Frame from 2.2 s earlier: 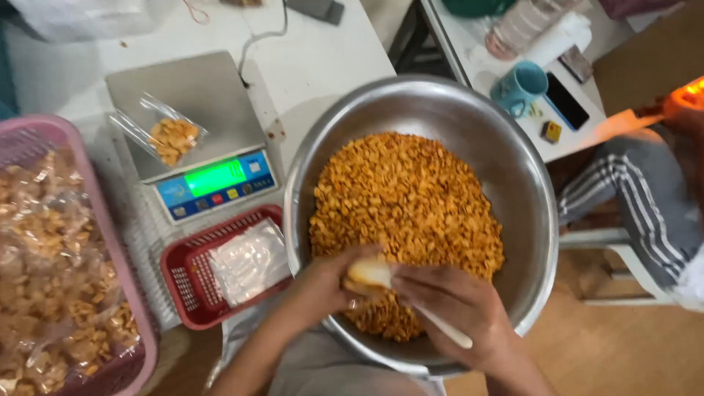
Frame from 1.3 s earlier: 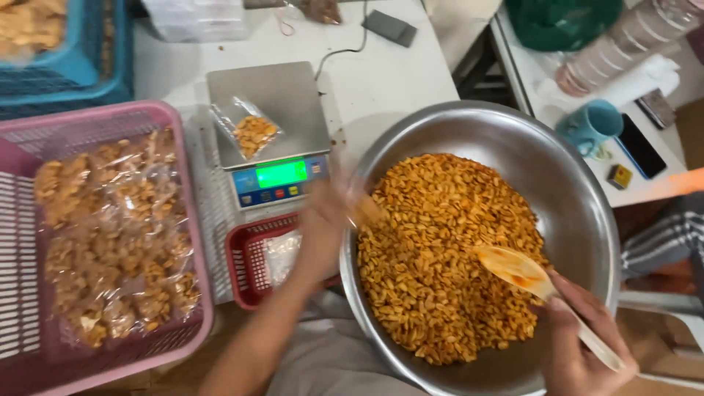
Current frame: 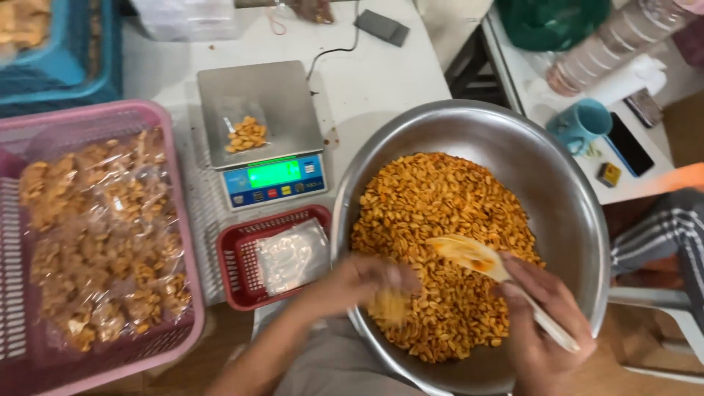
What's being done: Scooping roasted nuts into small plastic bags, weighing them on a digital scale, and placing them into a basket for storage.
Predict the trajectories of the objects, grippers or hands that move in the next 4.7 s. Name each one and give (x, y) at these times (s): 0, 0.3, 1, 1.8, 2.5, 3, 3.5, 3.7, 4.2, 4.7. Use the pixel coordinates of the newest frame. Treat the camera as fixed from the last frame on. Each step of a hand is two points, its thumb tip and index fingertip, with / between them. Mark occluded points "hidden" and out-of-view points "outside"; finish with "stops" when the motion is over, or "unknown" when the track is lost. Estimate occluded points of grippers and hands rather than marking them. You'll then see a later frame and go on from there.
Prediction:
cream plastic spoon: (500, 275) (483, 278) (479, 277) (539, 296) (473, 236) (515, 295) (468, 299) (469, 291) (444, 298) (497, 275)
small clear bag of nuts: (388, 301) (253, 130) (263, 138) (253, 138) (130, 171) hidden hidden hidden hidden hidden
small clear bag of nuts: (245, 131) (273, 158) (334, 220) (261, 135) (250, 140) stops
small clear bag of nuts: hidden hidden hidden hidden hidden hidden (288, 257) (376, 300) (399, 284) (248, 130)
left hand: (393, 267)/(406, 271) (231, 112)/(217, 112) (340, 252)/(346, 225) (240, 116)/(237, 113) (143, 174)/(121, 161) (283, 247)/(272, 236) (288, 260)/(283, 260) (367, 294)/(375, 298) (415, 300)/(427, 256) (217, 125)/(209, 121)
right hand: (508, 280)/(510, 266) (491, 283)/(488, 271) (489, 280)/(483, 266) (550, 302)/(547, 281) (477, 246)/(473, 233) (506, 309)/(504, 291) (472, 295)/(464, 289) (477, 288)/(469, 281) (454, 314)/(444, 294) (500, 288)/(504, 277)

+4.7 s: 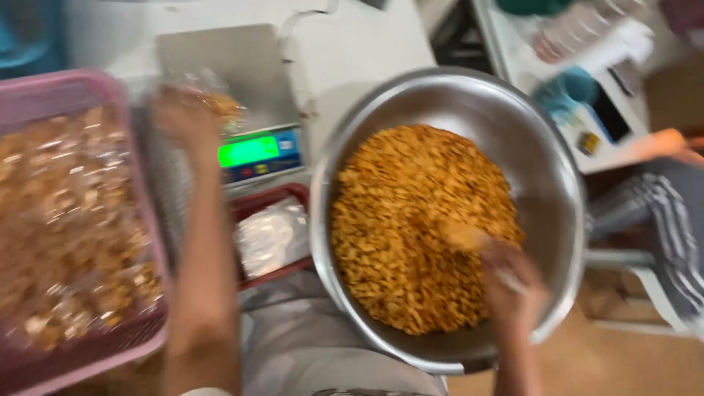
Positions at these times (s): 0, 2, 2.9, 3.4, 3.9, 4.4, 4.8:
cream plastic spoon: (484, 251) (523, 269) (435, 288) (452, 260) (477, 259) (474, 253) (450, 272)
small clear bag of nuts: hidden hidden hidden (235, 229) (386, 281) (383, 207) (375, 260)
left hand: (184, 100)/(174, 95) outside (257, 233)/(251, 219) (233, 231)/(224, 204) (389, 287)/(394, 281) (369, 214)/(376, 200) (378, 251)/(387, 252)
right hand: (487, 263)/(491, 253) (525, 271)/(525, 263) (436, 284)/(428, 278) (459, 258)/(449, 252) (480, 255)/(473, 241) (478, 257)/(481, 249) (456, 268)/(449, 262)

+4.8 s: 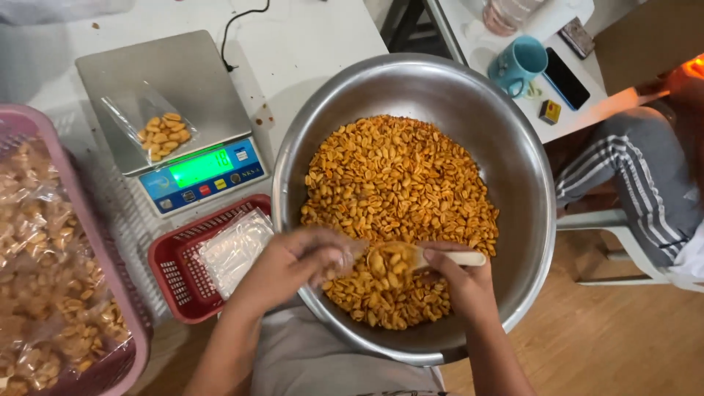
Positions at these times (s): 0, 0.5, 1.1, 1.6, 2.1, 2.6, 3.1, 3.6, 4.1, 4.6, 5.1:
cream plastic spoon: (421, 259) (401, 279) (482, 234) (402, 241) (431, 252) (479, 231) (398, 238) (406, 254) (436, 257) (496, 243) (493, 236)
small clear bag of nuts: (161, 132) (161, 132) (181, 135) (205, 138) (345, 271) (190, 109) (163, 118) (163, 118) (163, 118) (132, 100) (7, 247)
small clear bag of nuts: (341, 259) (354, 281) (169, 112) (160, 114) (160, 114) (193, 139) (224, 163) (312, 293) (343, 283) (160, 122) (160, 122)
left hand: (339, 250)/(349, 249) (365, 287)/(377, 252) (130, 95)/(117, 104) (155, 138)/(162, 133) (356, 291)/(361, 236) (153, 95)/(132, 90) (181, 150)/(195, 150) (323, 318)/(331, 258) (358, 295)/(370, 272) (112, 78)/(102, 74) outside
right hand: (426, 254)/(420, 248) (406, 281)/(399, 270) (483, 249)/(488, 235) (411, 234)/(403, 226) (437, 245)/(433, 233) (482, 228)/(483, 219) (405, 235)/(398, 226) (413, 250)/(406, 243) (443, 258)/(438, 238) (503, 250)/(490, 232) (499, 238)/(500, 219)

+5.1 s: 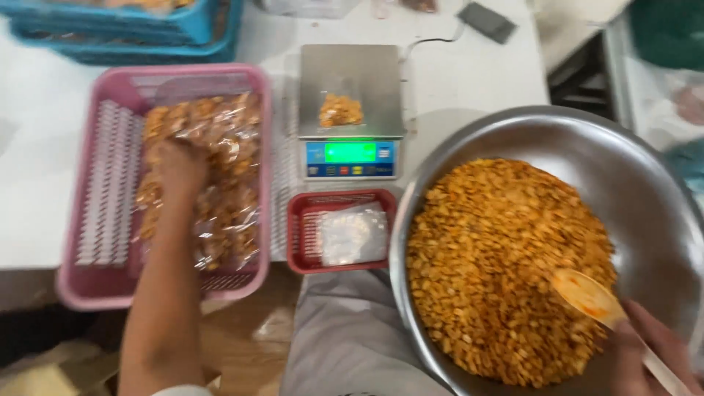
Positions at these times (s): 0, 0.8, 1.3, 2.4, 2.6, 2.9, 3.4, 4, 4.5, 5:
cream plastic spoon: (616, 321) (627, 339) (528, 320) (662, 335) (658, 342) (667, 331) (650, 291) (530, 326) (582, 317) (546, 293)
small clear bag of nuts: (340, 109) (340, 109) (340, 109) (340, 109) (316, 87) (211, 107) hidden hidden hidden hidden
small clear bag of nuts: hidden hidden (370, 224) (376, 130) (337, 100) stops
small clear bag of nuts: hidden hidden hidden hidden hidden hidden hidden (321, 212) (448, 321) (440, 283)
left hand: (189, 142)/(171, 133) (339, 210)/(327, 208) (379, 243)/(386, 238) (361, 125)/(364, 121) (307, 59)/(304, 63) (225, 107)/(222, 108) (346, 219)/(339, 202) (325, 223)/(321, 209) (453, 322)/(457, 323) (454, 306)/(466, 283)
right hand: (625, 326)/(632, 307) (617, 346)/(619, 337) (536, 310)/(526, 301) (676, 356)/(685, 338) (675, 368)/(685, 346) (678, 363)/(676, 339) (643, 316)/(654, 299) (537, 324)/(529, 314) (582, 317)/(573, 303) (555, 295)/(551, 285)

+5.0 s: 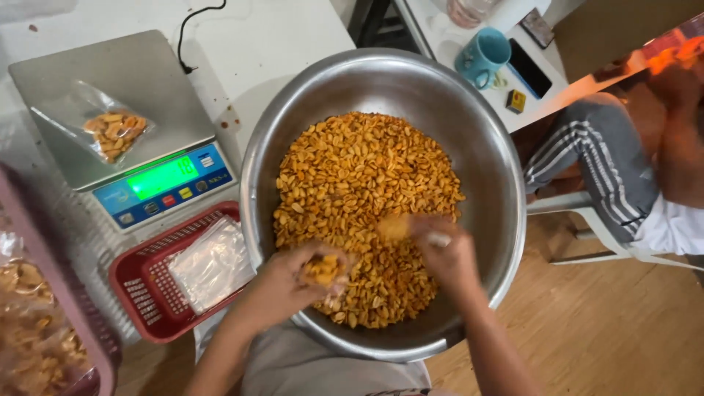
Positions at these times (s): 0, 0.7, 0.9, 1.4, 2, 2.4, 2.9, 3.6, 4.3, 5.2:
cream plastic spoon: (411, 232) (454, 244) (480, 245) (394, 225) (410, 254) (470, 246) (476, 229) (411, 254) (391, 256) (417, 253)
small clear bag of nuts: (111, 131) (111, 131) (111, 131) (191, 165) (325, 275) (119, 132) (114, 139) stops
small clear bag of nuts: (324, 270) (296, 224) (149, 131) (113, 131) (113, 131) (6, 175) outside hidden hidden hidden
left hand: (338, 292)/(341, 263) (277, 227)/(294, 229) (107, 131)/(87, 121) (127, 154)/(134, 155) (342, 293)/(346, 253) (95, 129)/(95, 126) outside (207, 257)/(189, 243) (297, 298)/(307, 278) (341, 313)/(340, 282)
right hand: (418, 231)/(413, 223) (463, 247)/(462, 229) (487, 244)/(486, 228) (397, 232)/(391, 215) (416, 253)/(411, 235) (476, 244)/(474, 231) (484, 228)/(479, 214) (414, 258)/(411, 245) (397, 249)/(389, 242) (419, 247)/(412, 237)

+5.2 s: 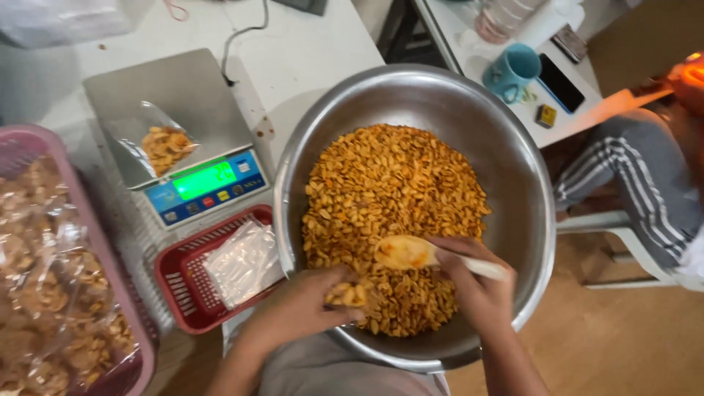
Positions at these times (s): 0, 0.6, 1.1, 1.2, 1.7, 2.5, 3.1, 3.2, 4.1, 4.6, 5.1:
cream plastic spoon: (438, 257) (491, 254) (488, 253) (477, 250) (414, 255) (456, 261) (458, 261) (456, 259) (471, 248) (465, 253) (451, 280)
small clear bag of nuts: (164, 145) (164, 145) (169, 122) (243, 187) (391, 324) (257, 218) (159, 141) (159, 141) (68, 115) outside hidden
small clear bag of nuts: (349, 294) (220, 156) (168, 144) (153, 141) (153, 141) (163, 114) (370, 276) (380, 282) (168, 142) stops
left hand: (361, 312)/(360, 282) (190, 156)/(206, 153) (129, 117)/(131, 119) (223, 172)/(238, 166) (390, 277)/(416, 298) (130, 112)/(110, 100) (374, 258)/(380, 238) (375, 254)/(381, 247) (48, 112)/(22, 111) (59, 268)/(28, 253) (233, 251)/(222, 244)
right hand: (439, 252)/(433, 242) (496, 251)/(494, 237) (492, 247)/(492, 234) (480, 247)/(479, 234) (415, 252)/(412, 243) (459, 254)/(453, 247) (460, 256)/(453, 247) (458, 254)/(452, 244) (469, 243)/(466, 237) (469, 248)/(468, 234) (455, 279)/(449, 271)

